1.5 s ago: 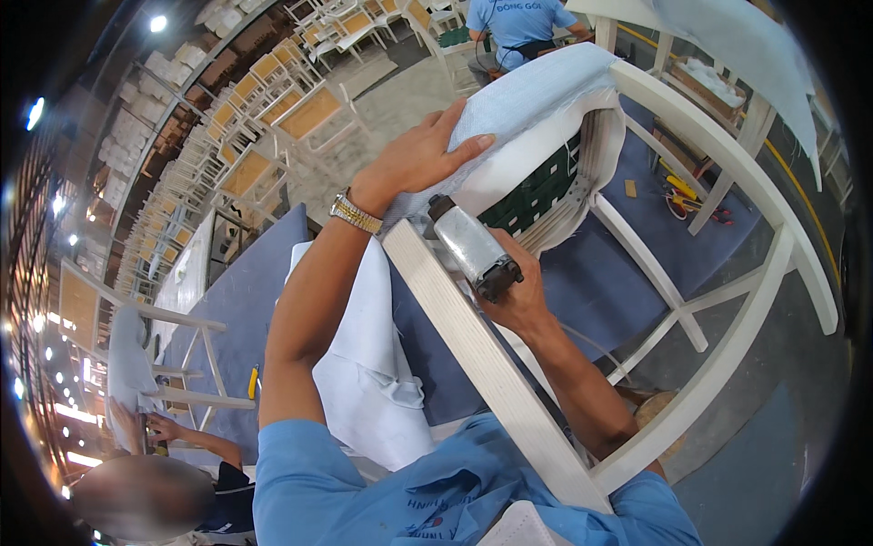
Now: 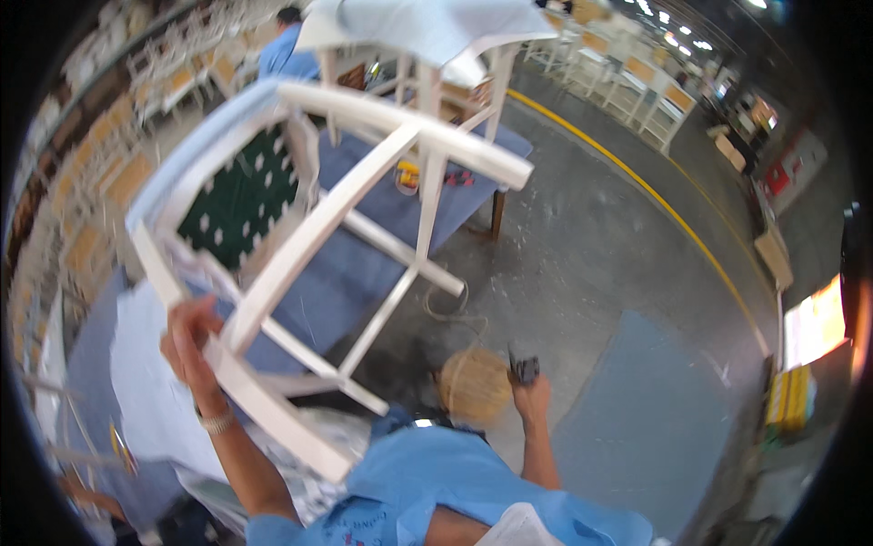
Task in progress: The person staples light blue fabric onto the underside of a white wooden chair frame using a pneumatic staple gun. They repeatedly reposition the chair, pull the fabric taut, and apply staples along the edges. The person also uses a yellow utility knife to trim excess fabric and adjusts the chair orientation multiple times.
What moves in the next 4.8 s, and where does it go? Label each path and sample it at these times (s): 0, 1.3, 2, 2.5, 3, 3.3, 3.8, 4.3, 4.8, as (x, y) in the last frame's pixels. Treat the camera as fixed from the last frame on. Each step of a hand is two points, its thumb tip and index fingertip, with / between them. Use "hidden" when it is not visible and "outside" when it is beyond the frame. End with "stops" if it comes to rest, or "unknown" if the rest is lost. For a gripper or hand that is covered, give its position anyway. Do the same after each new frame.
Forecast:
white wooden chair with light blue seat fabric: (259, 218) (228, 227) (258, 181) (267, 177) (253, 210) (251, 218) (236, 214) (245, 194) (257, 225)
silver and black pneumatic staple gun: (522, 369) (623, 320) (465, 221) (373, 211) (382, 207) stops
left hand: (176, 326)/(204, 300) (200, 334)/(216, 299) (165, 410)/(181, 344) (270, 437)/(253, 412) (304, 402)/(291, 404) (312, 386)/(298, 384) (281, 486)/(235, 460) (379, 507)/(331, 437) (406, 286)/(324, 269)
right hand: (509, 374)/(521, 373) (622, 304)/(633, 298) (461, 234)/(465, 226) (381, 232)/(380, 221) (410, 219)/(404, 213) (481, 180)/(469, 177) (448, 226)/(441, 227) (451, 299)/(460, 291) (439, 301)/(447, 302)

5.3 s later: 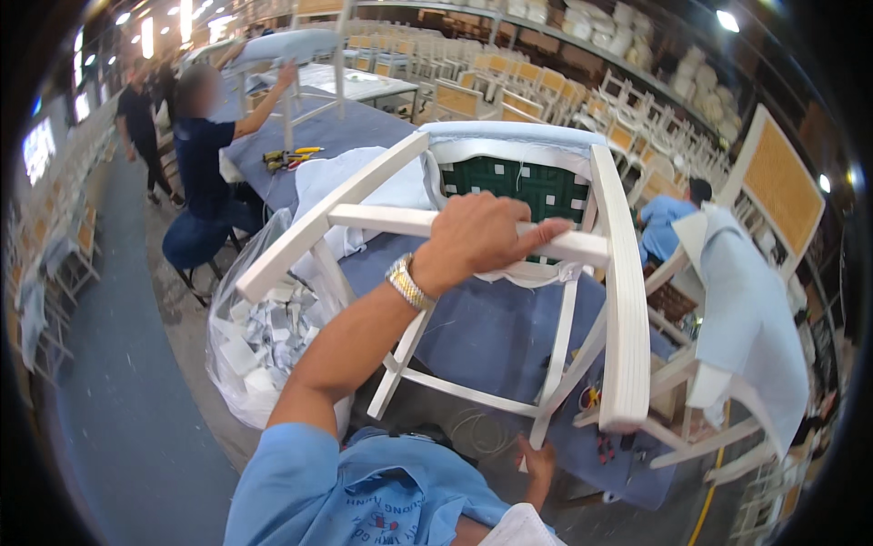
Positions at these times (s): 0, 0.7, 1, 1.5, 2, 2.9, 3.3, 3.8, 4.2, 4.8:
white wooden chair with light blue seat fabric: (511, 205) (469, 195) (459, 187) (434, 180) (483, 205) (497, 239) (498, 237) (500, 223) (478, 220) (483, 211)
silver and black pneumatic staple gun: (549, 375) (549, 375) (549, 375) (549, 375) (549, 375) (549, 375) (553, 374) (556, 397) (468, 490) (432, 315)
left hand: (553, 229)/(507, 235) (286, 222)/(299, 218) (272, 226)/(300, 222) (264, 213)/(297, 218) (334, 233)/(354, 239) (338, 235)/(362, 254) (310, 184)/(324, 191) (346, 184)/(359, 184) (346, 185)/(366, 184) (354, 184)/(368, 173)
right hand: (522, 438)/(526, 443) (546, 415)/(546, 403) (557, 356)/(544, 347) (548, 344)/(546, 344) (556, 360)/(564, 358) (503, 456)/(498, 449) (532, 418)/(548, 419) (531, 426)/(549, 427) (444, 512)/(459, 517) (421, 348)/(437, 338)

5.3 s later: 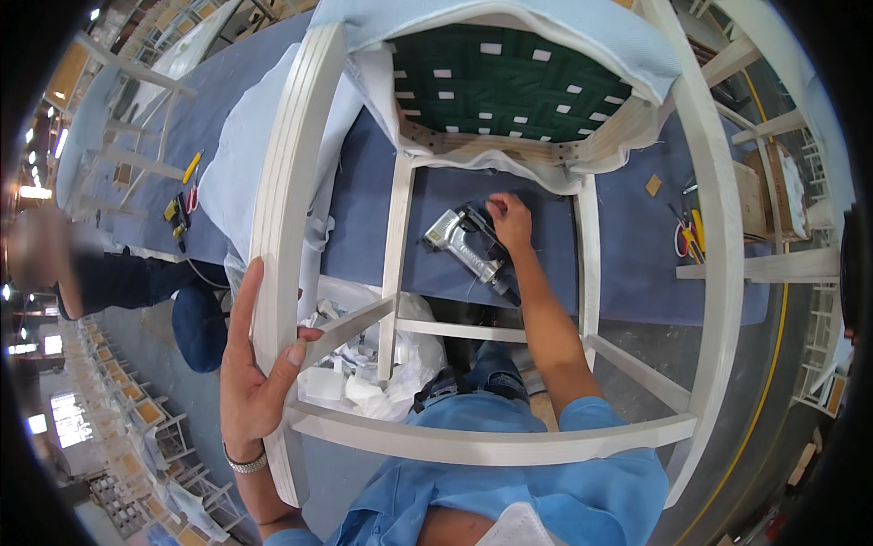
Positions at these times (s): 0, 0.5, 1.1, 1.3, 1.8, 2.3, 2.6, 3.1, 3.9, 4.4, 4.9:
white wooden chair with light blue seat fabric: (502, 116) (503, 131) (509, 139) (507, 127) (547, 114) (539, 114) (533, 108) (518, 110) (508, 99) stops
silver and black pneumatic staple gun: (467, 243) (467, 243) (467, 243) (467, 243) (458, 237) (560, 226) (639, 176) (613, 119) (619, 150) (594, 115) (579, 110)
left hand: (299, 347)/(257, 267) (298, 339)/(257, 257) (301, 349)/(268, 274) (299, 367)/(266, 283) (617, 13)/outside (640, 60)/(626, 14) (612, 71)/(627, 10) (581, 50)/(628, 9) (606, 36)/outside (562, 53)/outside (550, 47)/(608, 1)
right hand: (486, 206)/(490, 199) (481, 188)/(486, 188) (500, 279)/(501, 276) (553, 244)/(549, 236) (457, 257)/(457, 231) (540, 252)/(555, 218) (597, 177)/(627, 163) (573, 138)/(611, 110) (580, 152)/(611, 139) (558, 128)/(590, 108) (545, 120)/(584, 104)

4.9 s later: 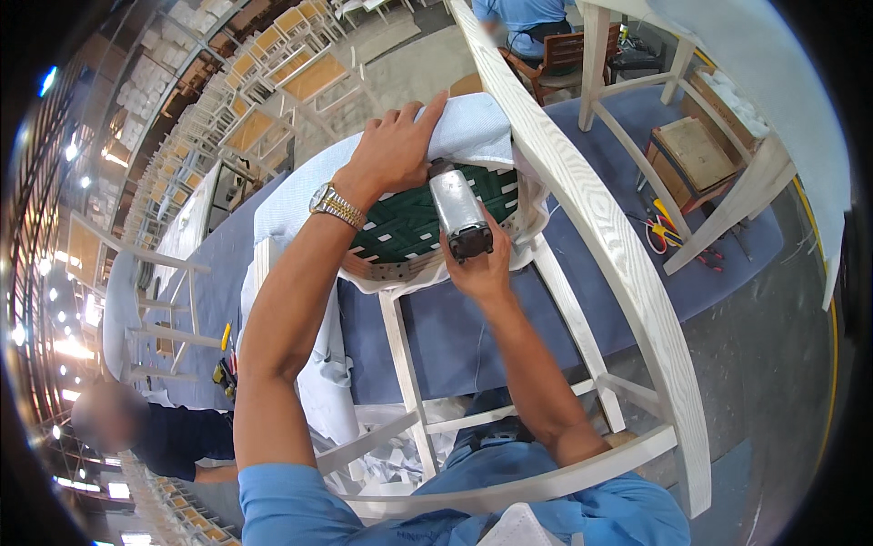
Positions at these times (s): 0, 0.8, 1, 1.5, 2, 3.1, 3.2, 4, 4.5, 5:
white wooden chair with light blue seat fabric: (416, 232) (421, 231) (412, 233) (424, 240) (431, 234) (429, 369) (377, 381) (455, 265) (429, 312) (434, 287)
silver and black pneumatic staple gun: (460, 212) (481, 218) (448, 213) (478, 232) (517, 385) (568, 493) (562, 477) (606, 466) (624, 475) (604, 443)
left hand: (425, 165)/(443, 94) (440, 164)/(436, 97) (418, 166)/(433, 96) (418, 197)/(434, 119) (276, 411)/(280, 385) (391, 456)/(431, 446) (370, 456)/(416, 450) (472, 432)/(468, 409) (491, 449)/(518, 447) (495, 473)/(517, 453)
right hand: (441, 234)/(466, 201) (454, 245)/(473, 216) (434, 237)/(453, 209) (462, 262)/(477, 237) (511, 390)/(518, 373) (575, 480)/(586, 468) (576, 466)/(587, 456) (595, 456)/(606, 442) (613, 460)/(629, 442) (579, 425)/(590, 399)

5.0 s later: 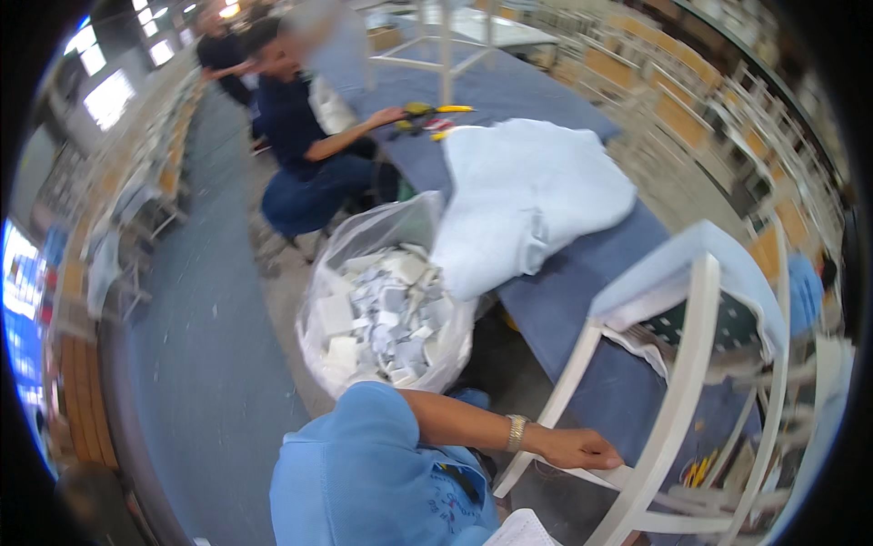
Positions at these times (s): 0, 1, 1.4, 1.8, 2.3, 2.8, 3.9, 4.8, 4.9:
white wooden chair with light blue seat fabric: (689, 341) (700, 318) (700, 326) (689, 320) (688, 317) (692, 317) (699, 318) stops
silver and black pneumatic staple gun: (591, 514) (696, 397) (741, 388) (752, 360) (745, 354) (742, 346) (737, 350) (728, 335) (726, 332)
left hand: (609, 467)/(613, 468) (779, 269)/(769, 263) (765, 318)/(766, 282) (749, 314)/(769, 278) (743, 310)/(770, 278) (735, 300)/(772, 284) (740, 304)/(761, 266) (724, 292)/(766, 276) (721, 294)/(767, 287)
right hand: (597, 493)/(615, 486) (685, 398)/(695, 398) (732, 378)/(739, 380) (740, 350)/(749, 351) (735, 345)/(743, 346) (732, 340)/(741, 338) (728, 342)/(733, 341) (717, 332)/(722, 333) (716, 330)/(722, 331)

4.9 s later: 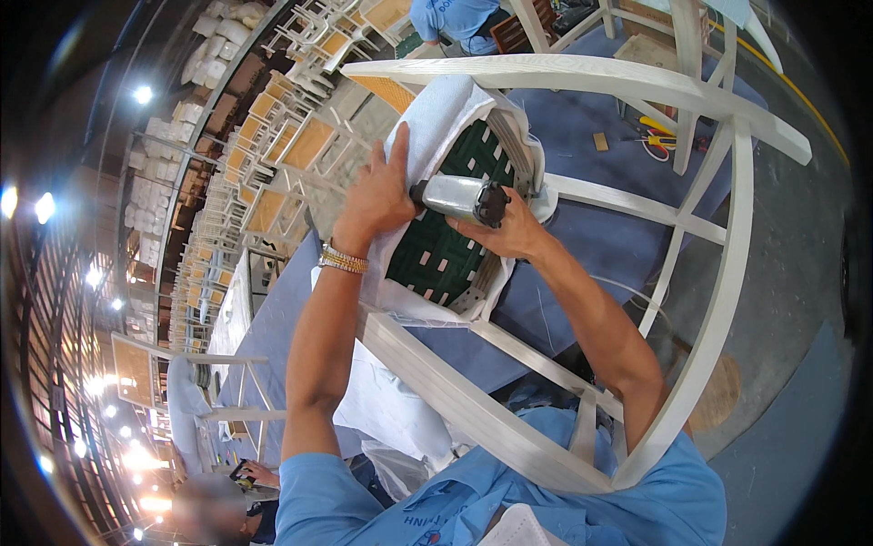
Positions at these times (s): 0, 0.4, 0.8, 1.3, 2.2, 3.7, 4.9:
white wooden chair with light blue seat fabric: (450, 235) (443, 226) (450, 229) (455, 234) (448, 230) (459, 213) (457, 211)
silver and black pneumatic staple gun: (460, 199) (492, 201) (487, 194) (461, 214) (493, 216) (447, 250) (440, 254)
left hand: (419, 202)/(403, 124) (357, 153)/(353, 143) (410, 189)/(376, 150) (407, 204)/(372, 151) (348, 176)/(348, 163) (396, 234)/(360, 176) (391, 251)/(377, 177)
right hand: (454, 223)/(459, 205) (475, 225)/(477, 206) (470, 220)/(472, 196) (455, 240)/(455, 211) (473, 241)/(478, 220) (450, 272)/(439, 235) (443, 277)/(436, 238)

